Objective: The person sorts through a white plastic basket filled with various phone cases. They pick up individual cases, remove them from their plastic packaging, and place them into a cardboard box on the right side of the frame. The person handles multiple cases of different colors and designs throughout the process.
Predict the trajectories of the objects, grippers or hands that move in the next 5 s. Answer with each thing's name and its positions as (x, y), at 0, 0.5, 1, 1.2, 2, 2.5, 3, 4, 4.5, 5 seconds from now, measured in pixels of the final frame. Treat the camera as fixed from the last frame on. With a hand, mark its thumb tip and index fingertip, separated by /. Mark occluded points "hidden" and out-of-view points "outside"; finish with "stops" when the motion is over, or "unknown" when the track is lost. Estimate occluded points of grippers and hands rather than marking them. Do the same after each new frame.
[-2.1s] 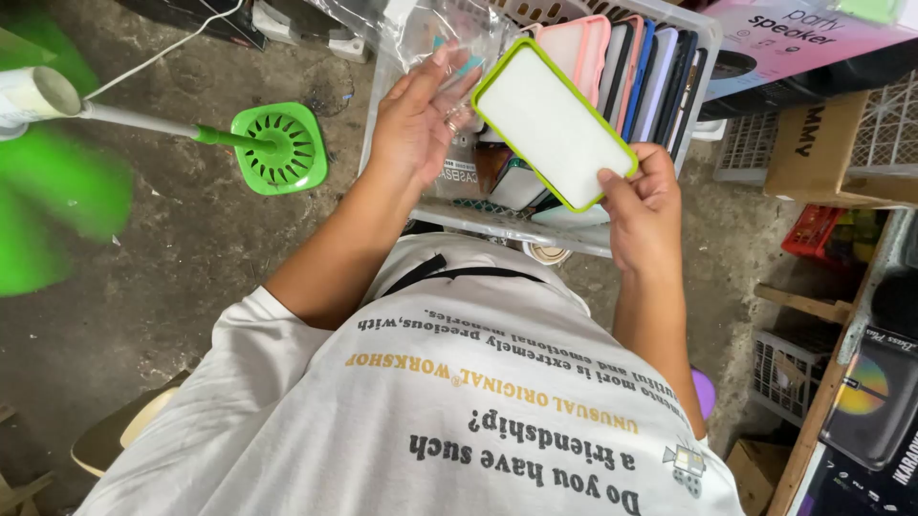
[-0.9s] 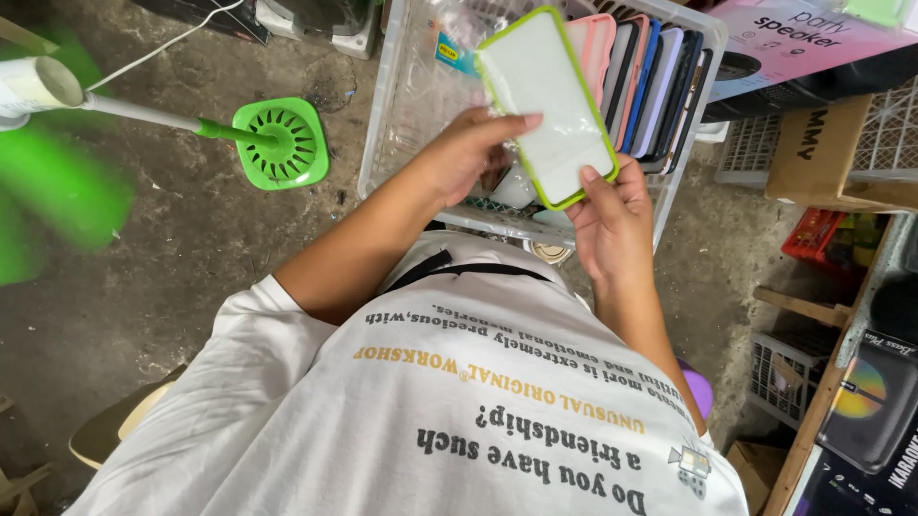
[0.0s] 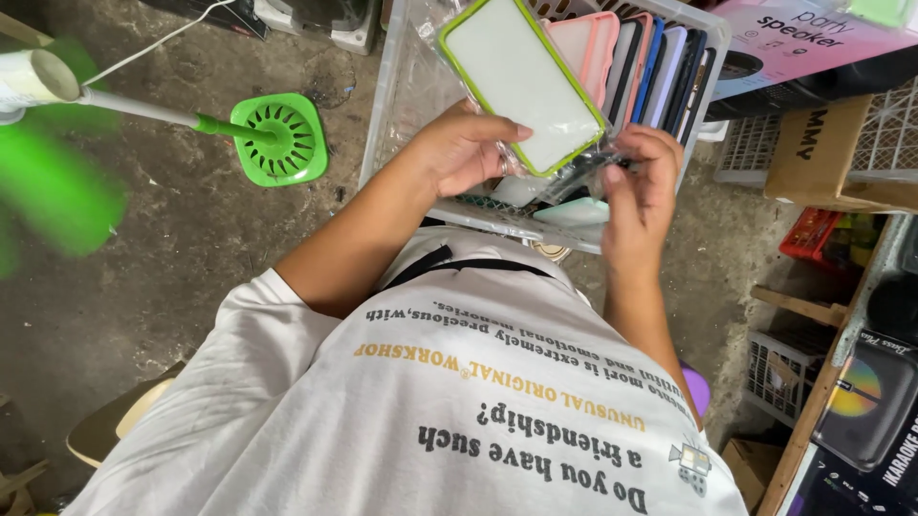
lime green spider phone case: (519, 83) (535, 111) (523, 97) (528, 109) (563, 89) outside outside outside stops
clear plastic sleeve with white header: (516, 86) (534, 115) (523, 101) (527, 110) (563, 89) outside outside outside stops
clear plastic sleeve with teal header: hidden hidden hidden hidden (444, 79) (444, 79) (444, 79) (444, 79) (444, 79) (462, 91)
left hand: (521, 130)/(541, 97) (520, 154)/(546, 106) (514, 148)/(539, 88) (519, 159)/(536, 99) (528, 114)/(555, 76) (716, 153)/(764, 62) (800, 79)/(877, 3) (638, 39)/outside (493, 104)/(494, 76) (453, 145)/(438, 64)
right hand: (607, 172)/(623, 147) (584, 180)/(594, 174) (591, 211)/(598, 178) (574, 191)/(581, 181) (558, 180)/(578, 137) (785, 84)/(804, 67) (894, 18)/(900, 15) (878, 12)/(901, 27) (698, 63)/(720, 45) (539, 165)/(539, 159)

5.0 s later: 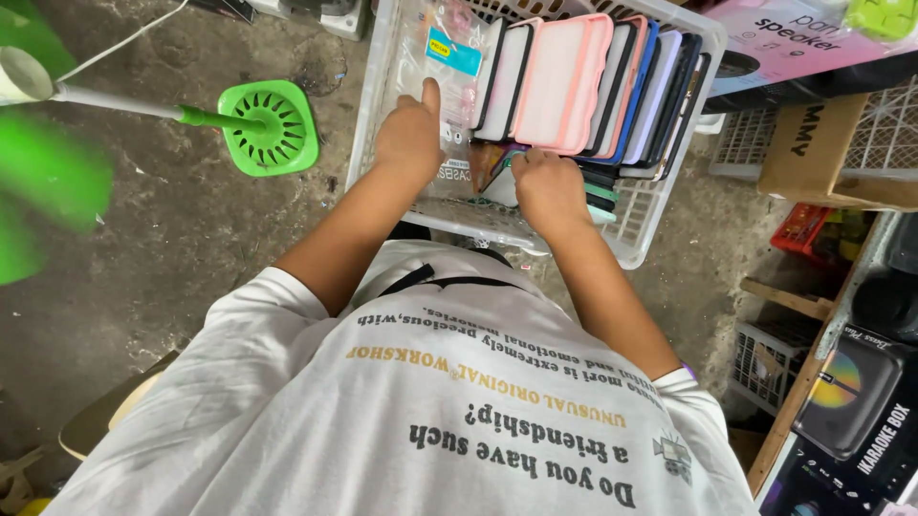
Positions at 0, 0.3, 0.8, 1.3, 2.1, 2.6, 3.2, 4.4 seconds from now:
dark green rimmed phone case: hidden hidden (553, 166) (571, 122) (546, 117) (522, 124) (532, 99) (510, 67)
clear plastic sleeve with teal header: (445, 107) (447, 103) (465, 79) (452, 50) (460, 36) (443, 27) (517, 59) (509, 79)
left hand: (437, 158)/(422, 78) (417, 134)/(418, 71) (430, 110)/(424, 96) (449, 59)/(437, 46) (428, 26)/(432, 14) (435, 36)/outside (536, 132)/(544, 80) (510, 143)/(528, 47)
right hand: (523, 181)/(523, 175) (520, 187)/(521, 169) (525, 195)/(519, 186) (621, 165)/(634, 154) (595, 169)/(598, 165) (563, 179)/(563, 172) (566, 163)/(574, 147) (533, 202)/(564, 145)

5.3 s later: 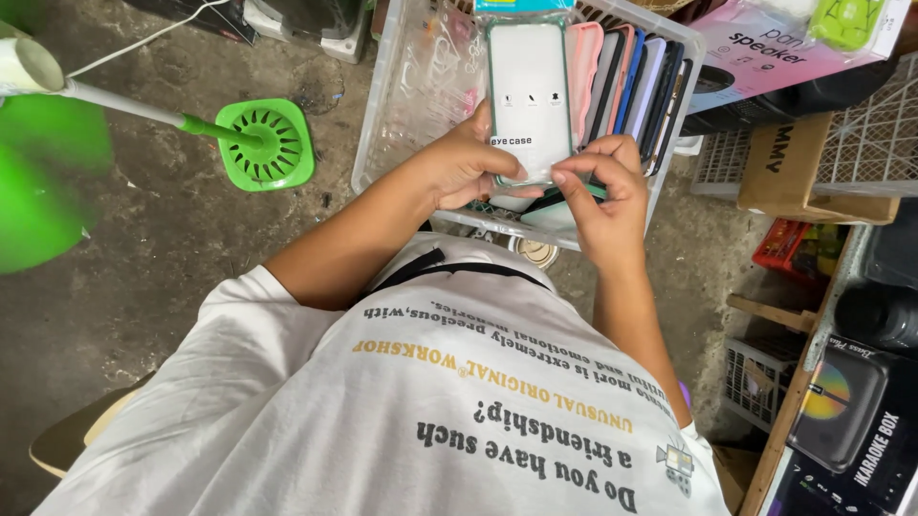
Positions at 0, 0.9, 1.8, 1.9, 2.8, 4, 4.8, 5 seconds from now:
dark green rimmed phone case: (529, 103) (540, 89) outside outside outside outside hidden hidden
clear plastic sleeve with teal header: (528, 93) (534, 68) outside outside outside outside hidden hidden
clear plastic sleeve with white diamond logo: hidden hidden (485, 21) (485, 21) (485, 21) (485, 21) (485, 21) (464, 94)
left hand: (521, 176)/(527, 91) (528, 138)/(539, 90) (521, 102)/(530, 89) (517, 100)/(526, 86) (511, 98)/(520, 85) (500, 82)/(500, 69) (462, 102)/(454, 83) (454, 104)/(436, 90)
right hand: (550, 179)/(559, 172) (564, 173)/(562, 148) outside/(917, 65) (915, 53)/(906, 51) (870, 34)/(851, 46) (862, 117)/(861, 112) (470, 179)/(475, 142) (474, 155)/(471, 150)

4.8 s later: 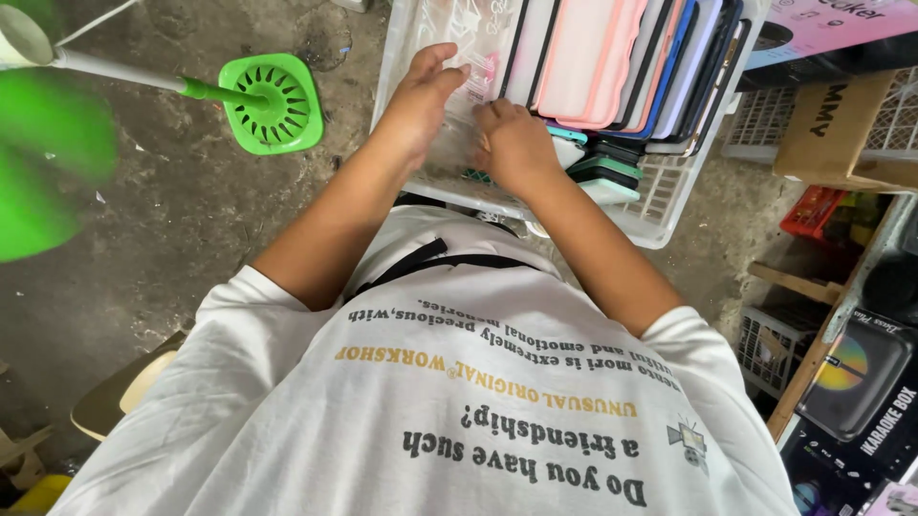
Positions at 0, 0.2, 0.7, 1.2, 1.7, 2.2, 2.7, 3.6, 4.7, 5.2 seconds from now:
black rimmed phone case with pink cartoon: hidden hidden hidden (547, 159) (548, 170) (549, 162) (678, 82) (565, 71) (518, 54) (503, 65)
clear plastic sleeve with white diamond logo: (466, 64) (466, 63) (482, 78) (464, 85) (453, 78) (473, 71) (481, 41) (553, 60) (512, 57) (499, 65)
left hand: (464, 70)/(457, 47) (456, 72)/(437, 55) (481, 64)/(485, 66) (463, 67)/(464, 78) (450, 50)/(435, 16) (456, 25)/(474, 24) (470, 18)/(493, 0) (541, 130)/(558, 119) (512, 97)/(520, 58) (502, 99)/(502, 80)
right hand: (474, 155)/(479, 114) (478, 128)/(475, 122) (511, 150)/(503, 136) (567, 169)/(578, 149) (551, 174)/(559, 149) (561, 170)/(565, 163) (718, 148)/(729, 140) (576, 154)/(572, 146) (551, 181)/(559, 137) (547, 180)/(555, 133)

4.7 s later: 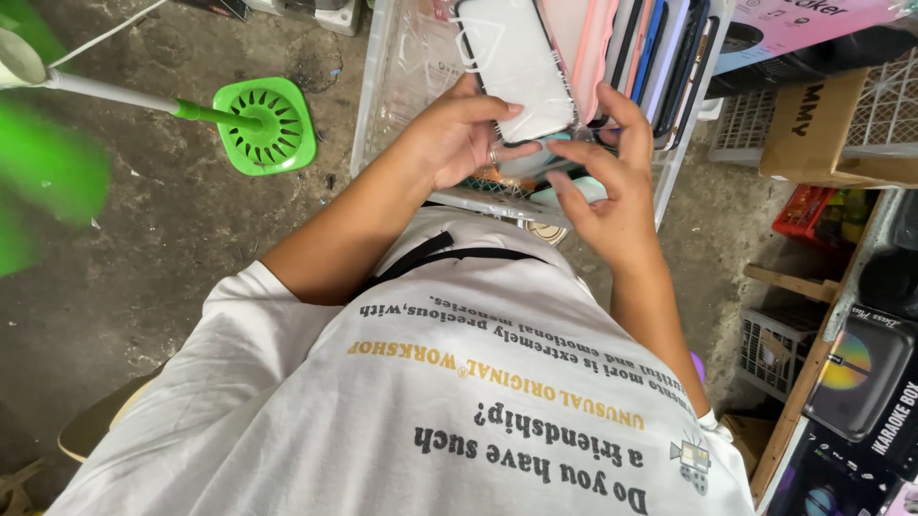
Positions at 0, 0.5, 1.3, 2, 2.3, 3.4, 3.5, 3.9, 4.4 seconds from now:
black rimmed phone case with pink cartoon: (515, 66) (501, 77) (496, 78) (517, 85) (485, 63) outside outside outside outside
clear plastic sleeve with white diamond logo: (509, 69) (498, 77) (494, 81) (514, 85) (481, 64) outside outside outside outside
clear plastic sleeve with white diamond print: hidden hidden hidden hidden hidden (430, 36) (425, 27) (422, 38) (432, 56)
left hand: (512, 106)/(517, 70) (501, 109)/(501, 91) (504, 139)/(498, 88) (514, 131)/(511, 104) (497, 103)/(496, 83) (404, 41)/(417, 31) (399, 35)/(412, 23) (405, 43)/(408, 28) (438, 71)/(434, 53)
right hand: (551, 183)/(558, 141) (548, 183)/(553, 137) (548, 166)/(547, 154) (514, 153)/(564, 82) (480, 171)/(482, 126) outside outside outside outside

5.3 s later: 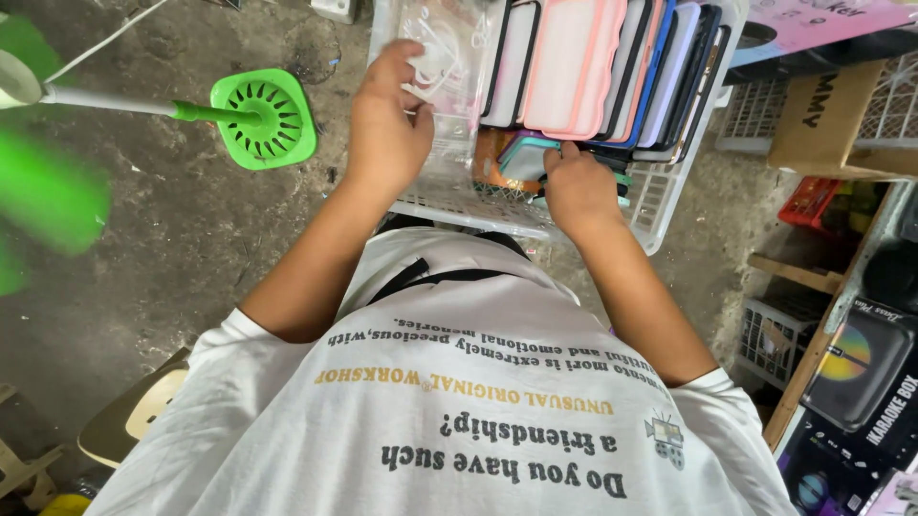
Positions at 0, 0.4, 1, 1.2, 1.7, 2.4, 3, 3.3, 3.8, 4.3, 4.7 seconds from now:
turquoise phone case: (526, 158) (519, 181) (543, 162) (587, 143) (564, 134) (532, 127) (524, 95) (529, 88) (540, 110) (550, 105) (554, 103)
clear plastic sleeve with white diamond print: (438, 86) (442, 86) (416, 78) (411, 68) (404, 61) (455, 67) (518, 101) (523, 100) (536, 112) (546, 110) (550, 107)
left hand: (427, 109)/(415, 54) (430, 101)/(430, 92) (430, 90)/(410, 60) (433, 76)/(409, 59) (430, 58)/(397, 48) (476, 94)/(471, 52) (520, 133)/(525, 102) (523, 155)/(528, 107) (522, 194)/(537, 127) (535, 189)/(537, 136) (528, 164)/(529, 125)
right hand: (560, 184)/(557, 165) (546, 184)/(537, 174) (591, 179)/(594, 170) (623, 177)/(622, 169) (599, 192)/(597, 181) (563, 193)/(558, 184) (537, 194)/(600, 137) (550, 209)/(610, 140) (560, 195)/(572, 186) (569, 183)/(585, 179) (577, 178)/(606, 146)

